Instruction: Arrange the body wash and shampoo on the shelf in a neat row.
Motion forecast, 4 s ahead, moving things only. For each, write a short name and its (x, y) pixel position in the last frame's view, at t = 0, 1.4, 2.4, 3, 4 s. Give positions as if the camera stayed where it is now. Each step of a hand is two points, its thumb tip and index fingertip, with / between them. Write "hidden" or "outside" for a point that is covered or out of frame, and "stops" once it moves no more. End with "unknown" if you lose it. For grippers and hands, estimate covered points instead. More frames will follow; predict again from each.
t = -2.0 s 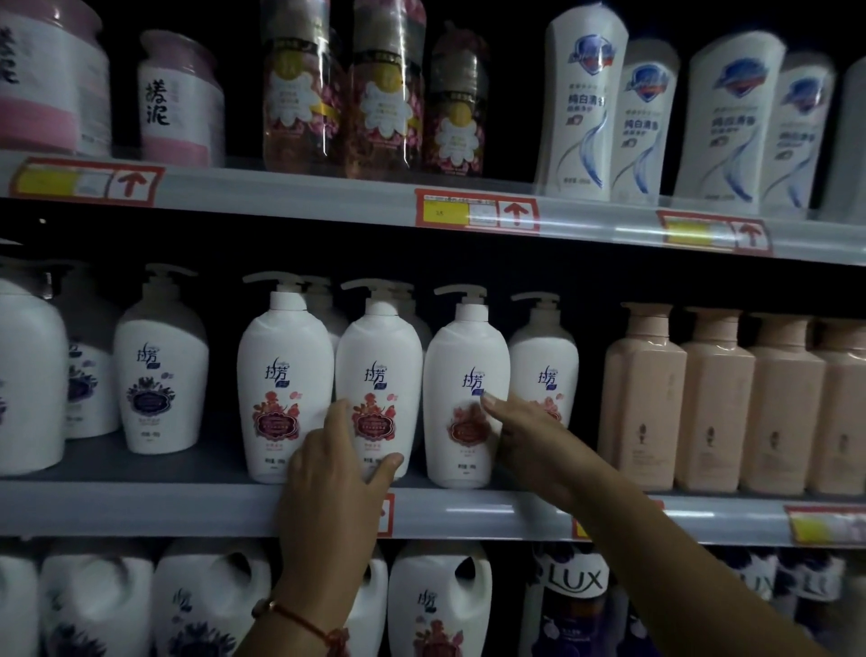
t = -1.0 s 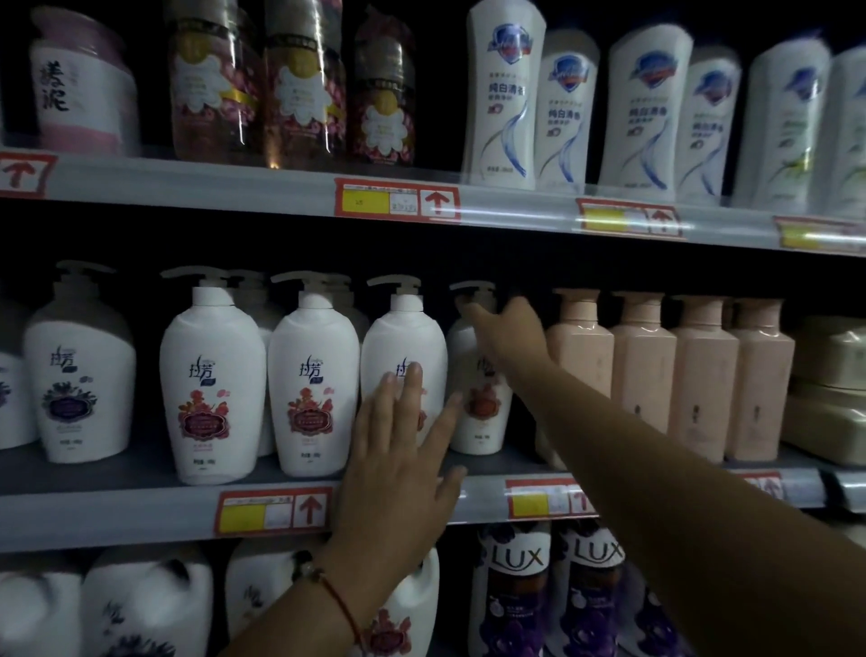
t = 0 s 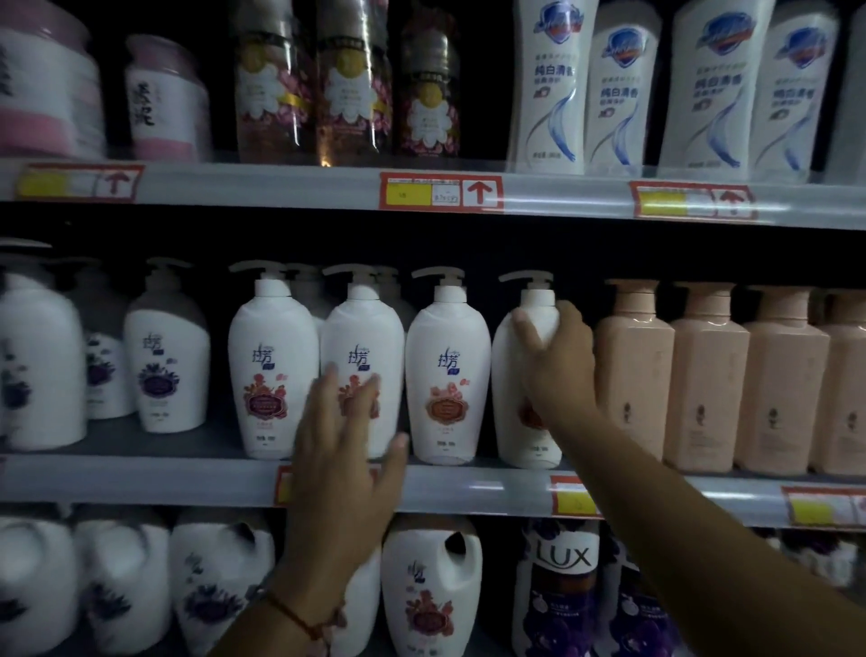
white pump bottle with purple flowers: (166, 355) (183, 359) (152, 365) (144, 363) (110, 365)
left hand: (404, 434)/(374, 372) (85, 400)/(2, 363) (73, 407)/outside (14, 416)/outside outside
right hand: (515, 308)/(540, 305) (141, 368)/(199, 362) (113, 395)/(134, 389) (113, 393)/(124, 381) (5, 359)/(68, 290)

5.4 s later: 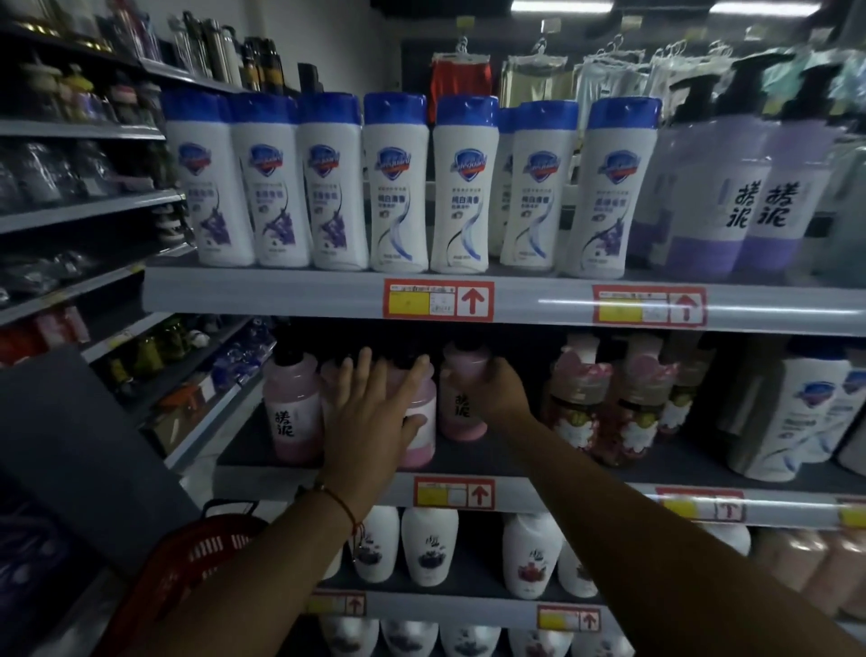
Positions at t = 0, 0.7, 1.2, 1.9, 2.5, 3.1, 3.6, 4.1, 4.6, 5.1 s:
pink scrub pump bottle: (463, 393) (464, 415) (466, 410) (465, 410) (447, 414) stops
clear floral pump bottle with pink collar: (681, 393) (681, 393) (681, 393) (681, 393) (700, 390) (670, 392) (677, 395) (697, 406) (696, 408) (684, 405)
clear floral pump bottle with pink collar: (574, 402) (574, 402) (574, 402) (574, 402) (574, 402) (574, 402) (574, 402) (574, 402) (568, 398) (556, 398)
left hand: (422, 420)/(418, 353) (416, 414)/(419, 360) (334, 409)/(275, 366) (326, 428)/(291, 382) (715, 446)/(694, 407) (687, 425)/(631, 383) (690, 436)/(641, 392) (702, 466)/(651, 402) (598, 420)/(529, 385) (591, 431)/(543, 399)
right hand: (446, 368)/(471, 366) (444, 407)/(470, 377) (442, 430)/(469, 391) (450, 423)/(477, 393) (706, 422)/(708, 411) (694, 427)/(688, 390) (696, 433)/(676, 392) (726, 461)/(702, 419) (682, 448)/(695, 410) (675, 443)/(678, 407)

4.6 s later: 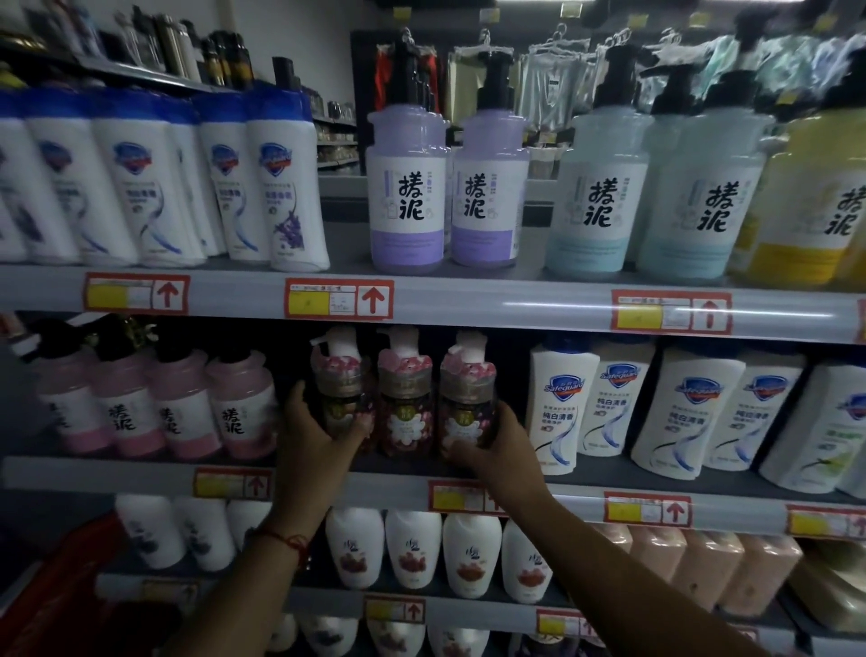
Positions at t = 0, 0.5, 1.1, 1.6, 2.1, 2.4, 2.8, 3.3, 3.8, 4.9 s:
white Safeguard bottle with blue cap: (614, 396) (614, 396) (614, 396) (614, 396) (614, 396) (614, 396) (613, 391) (613, 392) (630, 409) (619, 409)
left hand: (368, 415)/(310, 380) (374, 426)/(339, 394) (377, 427)/(340, 396) (349, 454)/(320, 406) (572, 467)/(518, 409) (559, 447)/(517, 407) (630, 462)/(604, 408) unknown
right hand: (445, 444)/(476, 406) (449, 438)/(471, 403) (462, 447)/(475, 405) (507, 457)/(514, 431) (648, 500)/(643, 487) (672, 483)/(664, 452) (633, 440)/(619, 410) (611, 429)/(608, 402) (646, 462)/(633, 435) (759, 447)/(744, 428)

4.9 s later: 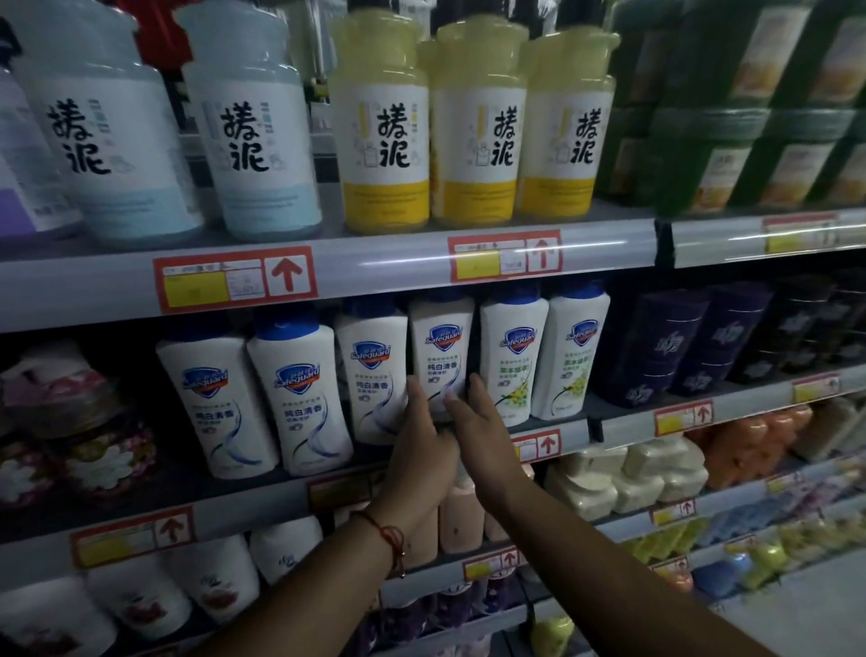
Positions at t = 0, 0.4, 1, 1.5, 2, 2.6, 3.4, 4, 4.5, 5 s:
white Safeguard bottle with blue cap: (300, 393) (300, 393) (300, 393) (300, 393) (300, 393) (300, 393) (319, 395) (338, 391) (356, 387) (356, 387)
left hand: (450, 414)/(416, 368) (446, 417)/(432, 378) (453, 442)/(430, 383) (392, 446)/(355, 391) (394, 434)/(378, 408) (344, 467)/(348, 427) (311, 471)/(280, 416) (285, 465)/(284, 428) (242, 426)/(231, 414) (247, 435)/(235, 411)
right hand: (449, 401)/(441, 383) (444, 412)/(433, 393) (449, 418)/(443, 395) (371, 420)/(381, 384) (368, 422)/(375, 410) (395, 443)/(399, 413) (331, 463)/(351, 413) (304, 466)/(337, 414) (340, 464)/(355, 424) (348, 460)/(358, 428)

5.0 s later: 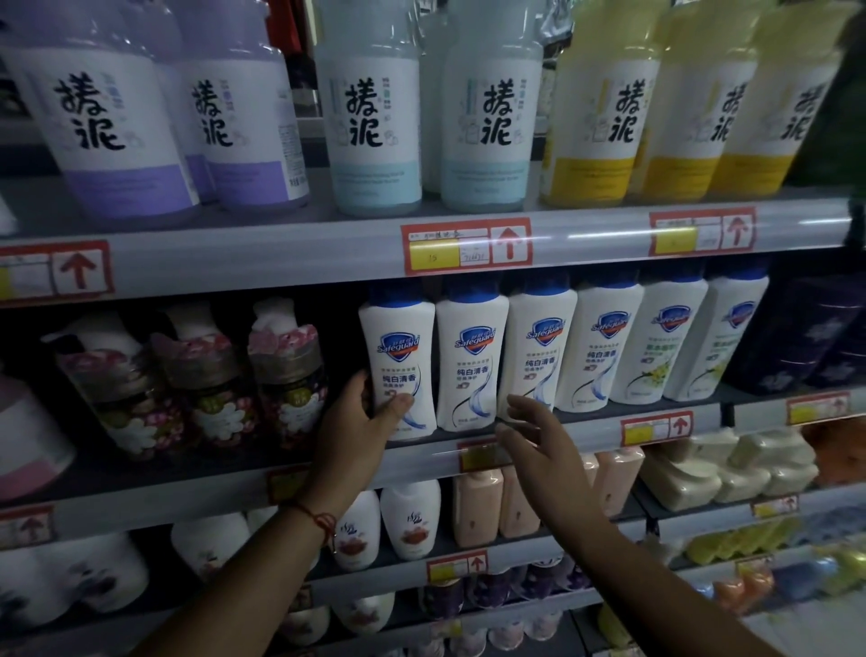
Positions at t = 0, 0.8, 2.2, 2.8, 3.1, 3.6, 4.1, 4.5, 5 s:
white Safeguard bottle with blue cap: (399, 366) (399, 367) hidden hidden hidden hidden (483, 306) (483, 306) hidden
white Safeguard bottle with blue cap: (537, 348) (536, 350) (619, 303) (619, 303) (619, 303) (619, 303) (619, 303) (619, 303) hidden
yellow scrub pump bottle: (778, 102) (778, 102) (780, 102) (790, 92) (790, 92) (790, 92) (767, 111) (763, 112) (780, 92)
left hand: (408, 395)/(393, 373) (407, 396)/(398, 383) (711, 150)/outside (703, 162)/(701, 7) (705, 158)/(699, 5) (758, 113)/outside (638, 163)/(575, 54) (632, 160)/(571, 48) (432, 120)/(348, 44)
right hand: (504, 424)/(507, 396) (526, 422)/(522, 407) (738, 125)/(746, 87) outside (693, 6)/(681, 25) outside (731, 146)/(754, 82) (727, 150)/(753, 85) (754, 89)/(782, 3)

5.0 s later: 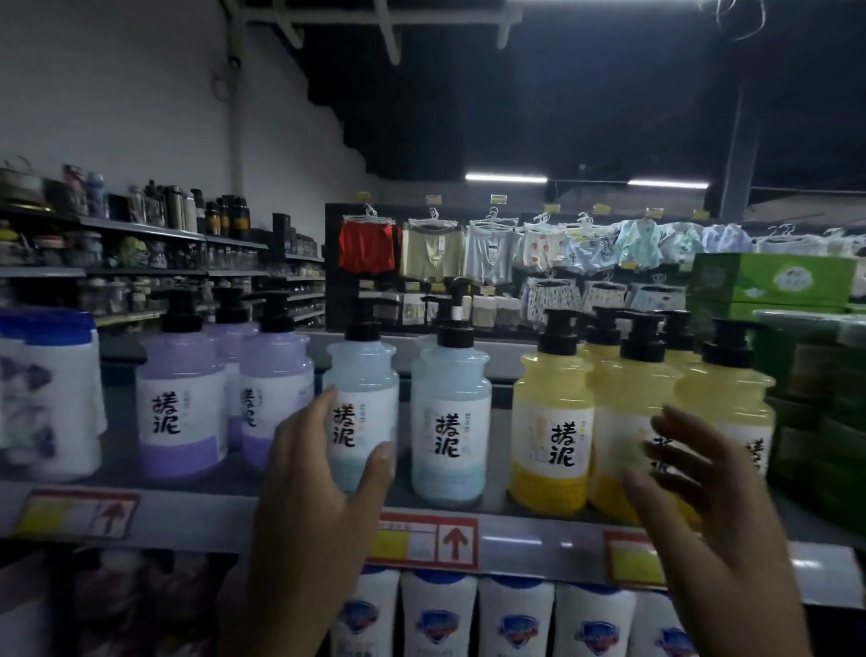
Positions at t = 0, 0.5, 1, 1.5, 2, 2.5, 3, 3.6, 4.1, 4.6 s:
light blue scrub pump bottle: (451, 425) (451, 425) (430, 427) stops
light blue scrub pump bottle: (439, 387) (439, 387) (439, 387) (439, 387) (431, 374) (427, 371) (412, 375) stops
purple scrub pump bottle: (276, 400) (276, 400) (276, 400) (276, 400) (276, 400) (276, 400) (276, 400) (276, 400) (275, 398) (301, 401)
left hand: (388, 443)/(337, 388) (379, 437)/(352, 390) (359, 446)/(362, 382) (371, 452)/(356, 404) (375, 456)/(356, 403) (376, 457)/(355, 407) (354, 454)/(341, 381) (164, 407)/(130, 346) (219, 427)/(166, 339) (220, 429)/(197, 356)
right hand: (629, 484)/(655, 410) (413, 359)/(485, 305) (412, 370)/(464, 326) (437, 370)/(466, 311) (426, 295)/(435, 305) (430, 304)/(431, 306) (491, 224)/(479, 209) (232, 454)/(245, 394) (197, 402)/(303, 332) (244, 415)/(331, 357)

